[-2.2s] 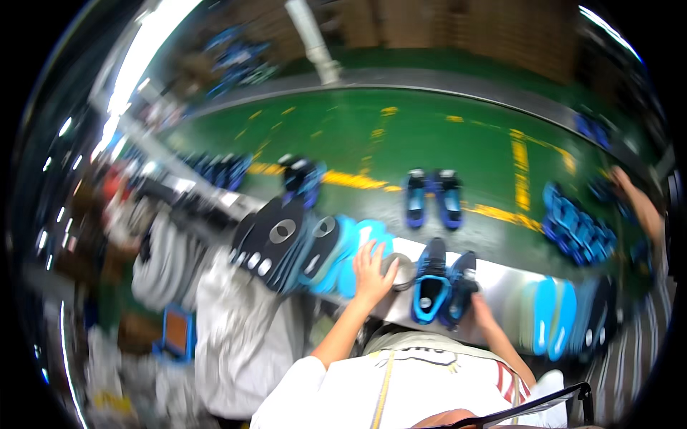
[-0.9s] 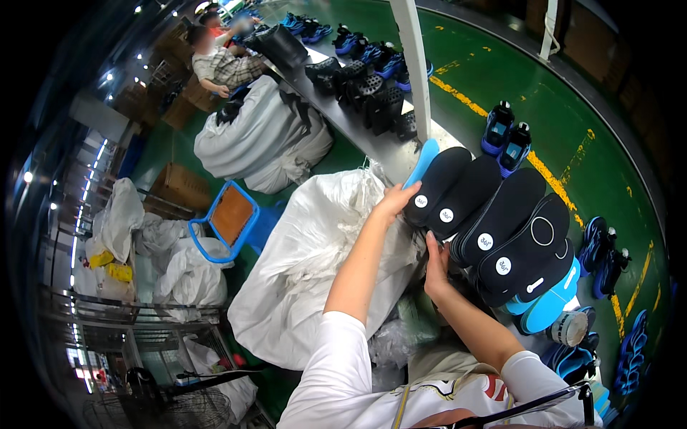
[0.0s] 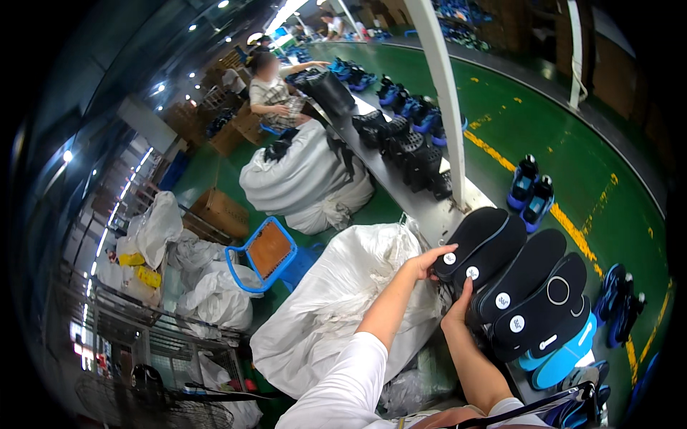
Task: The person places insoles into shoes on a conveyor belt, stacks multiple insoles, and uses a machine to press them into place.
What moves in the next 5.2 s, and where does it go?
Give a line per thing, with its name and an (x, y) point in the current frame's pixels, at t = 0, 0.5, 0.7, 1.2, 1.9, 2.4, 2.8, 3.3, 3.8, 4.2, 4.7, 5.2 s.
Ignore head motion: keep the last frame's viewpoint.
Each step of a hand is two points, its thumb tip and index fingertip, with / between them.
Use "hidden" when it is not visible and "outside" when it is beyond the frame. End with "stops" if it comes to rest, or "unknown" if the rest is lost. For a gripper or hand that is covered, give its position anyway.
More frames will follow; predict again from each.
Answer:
stack of black insoles: (481, 249) (453, 266) (449, 270) (454, 353) hidden hidden hidden hidden hidden hidden hidden hidden
left hand: (454, 245)/(452, 262) (435, 279)/(438, 283) (428, 283)/(435, 289) (407, 395)/(432, 346) unknown
right hand: (470, 280)/(465, 276) (455, 302)/(455, 292) (448, 306)/(465, 293) outside/(525, 334) unknown

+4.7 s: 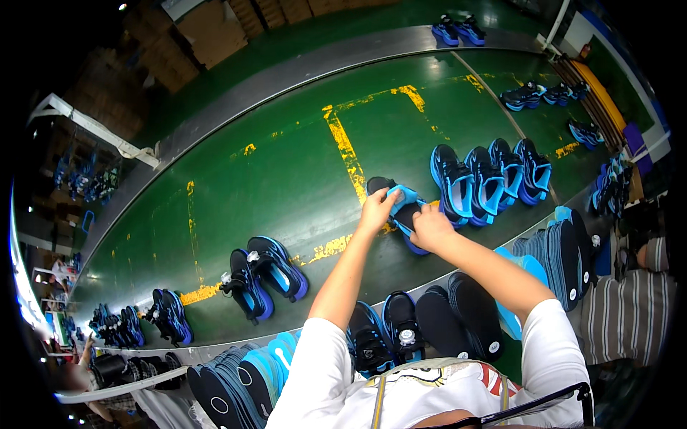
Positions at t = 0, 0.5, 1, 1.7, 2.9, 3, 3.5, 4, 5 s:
black and blue sneaker: (369, 339) (369, 339) (369, 339) (369, 339) (369, 339) (369, 339) (369, 339) (408, 332) (347, 221)
black insole with blue underside: hidden hidden hidden hidden hidden hidden hidden (509, 291) (525, 280)
left hand: (398, 192)/(396, 191) (398, 195)/(396, 201) (394, 195)/(388, 192) (407, 206)/(409, 190) (401, 205)/(399, 187) (399, 204)/(396, 186) (402, 204)/(395, 202) (410, 355)/(413, 326) (431, 182)/(428, 162)
right hand: (419, 233)/(422, 224) (413, 228)/(414, 228) (419, 234)/(420, 231) (397, 223)/(382, 215) (414, 254)/(406, 223) (410, 248)/(403, 220) (449, 243)/(441, 219) (519, 311)/(526, 285) (532, 309)/(538, 290)

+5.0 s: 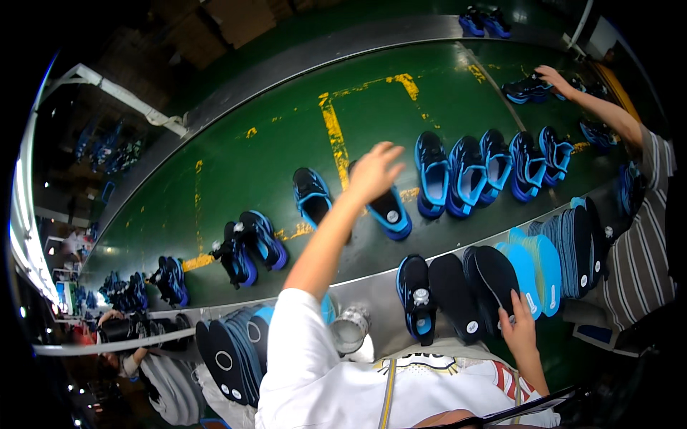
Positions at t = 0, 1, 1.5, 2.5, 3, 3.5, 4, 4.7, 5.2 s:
black and blue sneaker: (432, 174) (422, 187) (421, 187) (420, 191) (420, 191) (426, 175) (439, 274) (437, 301) (437, 301)
black insole with blue underside: (497, 279) (427, 189) (427, 191) (428, 197) (430, 199) (430, 179) (430, 179) (430, 179) hidden
clear bottle with metal lid: (350, 330) (350, 330) (350, 330) (350, 330) (350, 330) (350, 330) (361, 323) (380, 310) hidden
left hand: (401, 167)/(399, 148) (422, 170)/(411, 175) (421, 168)/(407, 177) (419, 184)/(417, 172) (419, 181)/(415, 172) (396, 233)/(388, 235) (401, 301)/(392, 291) (397, 291)/(392, 282) (472, 181)/(467, 151)
right hand: (504, 312)/(514, 292) (429, 207)/(432, 202) (431, 210)/(431, 207) (428, 224)/(439, 223) (435, 228)/(437, 218) (437, 210)/(437, 202) (462, 301)/(457, 285) (492, 291)/(489, 273) (498, 317)/(509, 290)

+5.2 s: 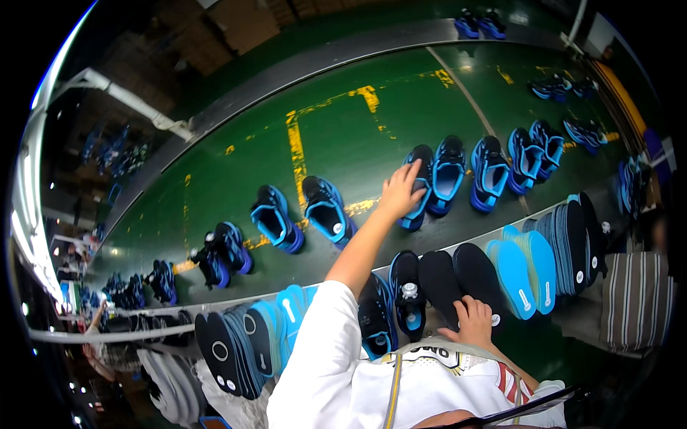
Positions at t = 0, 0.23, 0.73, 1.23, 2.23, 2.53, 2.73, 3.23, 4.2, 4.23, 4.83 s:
black and blue sneaker: (416, 188) (415, 186) (417, 181) (431, 188) (433, 188) (432, 189) (433, 190) (433, 189) (432, 185) (432, 185) (425, 186)
black and blue sneaker: (487, 174) (487, 174) (487, 174) (487, 174) (487, 174) (487, 174) (487, 174) (487, 174) (487, 174) (487, 174) (505, 157)
black insole with blue underside: (478, 281) (480, 279) (486, 248) (457, 198) (441, 191) (440, 193) (441, 195) (442, 197) (443, 200) (442, 201) (429, 189)
left hand: (422, 191)/(416, 160) (417, 184)/(401, 171) (419, 184)/(408, 183) (433, 167)/(424, 169) (435, 164)/(426, 177) (434, 166)/(426, 178) (434, 166)/(427, 178) (441, 170)/(433, 164) (437, 183)/(432, 166) (437, 184)/(432, 166) (416, 176)/(411, 165)
right hand: (446, 330)/(458, 304) (445, 328)/(460, 308) (500, 280)/(509, 251) (474, 218)/(478, 219) (443, 204)/(445, 203) (440, 200)/(442, 201) (443, 207)/(444, 205) (435, 203)/(426, 193) (437, 222)/(445, 216) (438, 222)/(443, 214) (527, 182)/(520, 169)

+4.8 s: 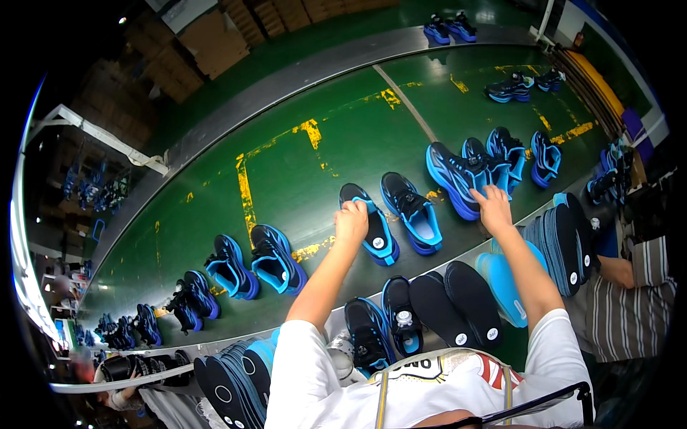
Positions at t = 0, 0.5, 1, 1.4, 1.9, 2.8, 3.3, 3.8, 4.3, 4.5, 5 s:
black and blue sneaker: (411, 212) (411, 212) (412, 213) (413, 214) (415, 215) (414, 215) (410, 212) (390, 206) (390, 204) (386, 198) (386, 198)
black insole with blue underside: hidden (471, 292) (481, 247) (429, 225) (424, 218) (421, 219) (423, 223) (394, 207) stops
black insole with blue underside: hidden hidden hidden hidden hidden hidden hidden (464, 283) (473, 284) (500, 264) (481, 199)
left hand: (360, 215)/(354, 204) (351, 216)/(351, 209) (414, 214)/(403, 192) (407, 189)/(399, 198) (412, 194)/(403, 200) (411, 196)/(402, 206) (410, 205)/(407, 192) (375, 189)/(375, 179) (375, 194)/(372, 189) (384, 173)/(380, 177) (453, 177)/(438, 164)
right hand: (483, 203)/(474, 190) (476, 324)/(490, 294) (489, 250)/(490, 251) (433, 224)/(438, 228) (433, 235)/(436, 227) (426, 232)/(428, 230) (422, 247)/(437, 244) (473, 313)/(480, 295) (479, 320)/(486, 298) (503, 294)/(511, 259) (491, 216)/(494, 216)

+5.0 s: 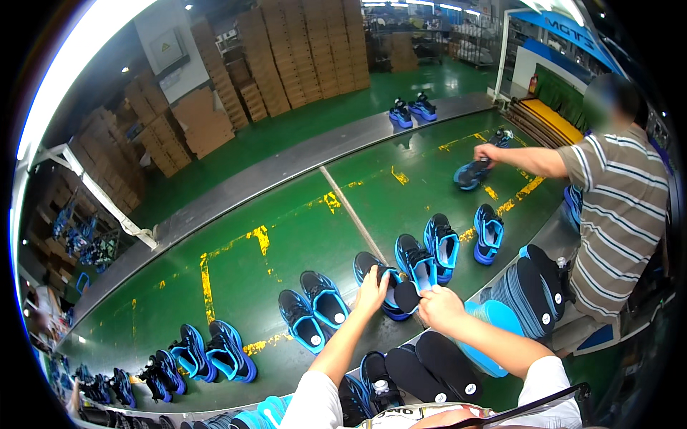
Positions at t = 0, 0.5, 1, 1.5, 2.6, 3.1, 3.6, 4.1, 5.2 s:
black insole with blue underside: (407, 297) (390, 287) (388, 288) (393, 289) stops
black insole with blue underside: hidden hidden hidden hidden hidden (468, 341) (458, 279) (423, 276) (421, 281)
left hand: (388, 276)/(375, 264) (381, 262)/(378, 274) (380, 265)/(372, 278) (380, 266)/(376, 282) (375, 281)/(374, 277) (374, 254)/(375, 261) (425, 260)/(415, 247) (416, 250)/(404, 263) (414, 251)/(405, 265)
right hand: (422, 310)/(426, 309) (390, 292)/(394, 290) (399, 297)/(398, 295) (400, 300)/(399, 297) (432, 331)/(429, 312) (481, 371)/(489, 345) (458, 274)/(458, 279) (427, 278)/(428, 278) (430, 294)/(427, 289)

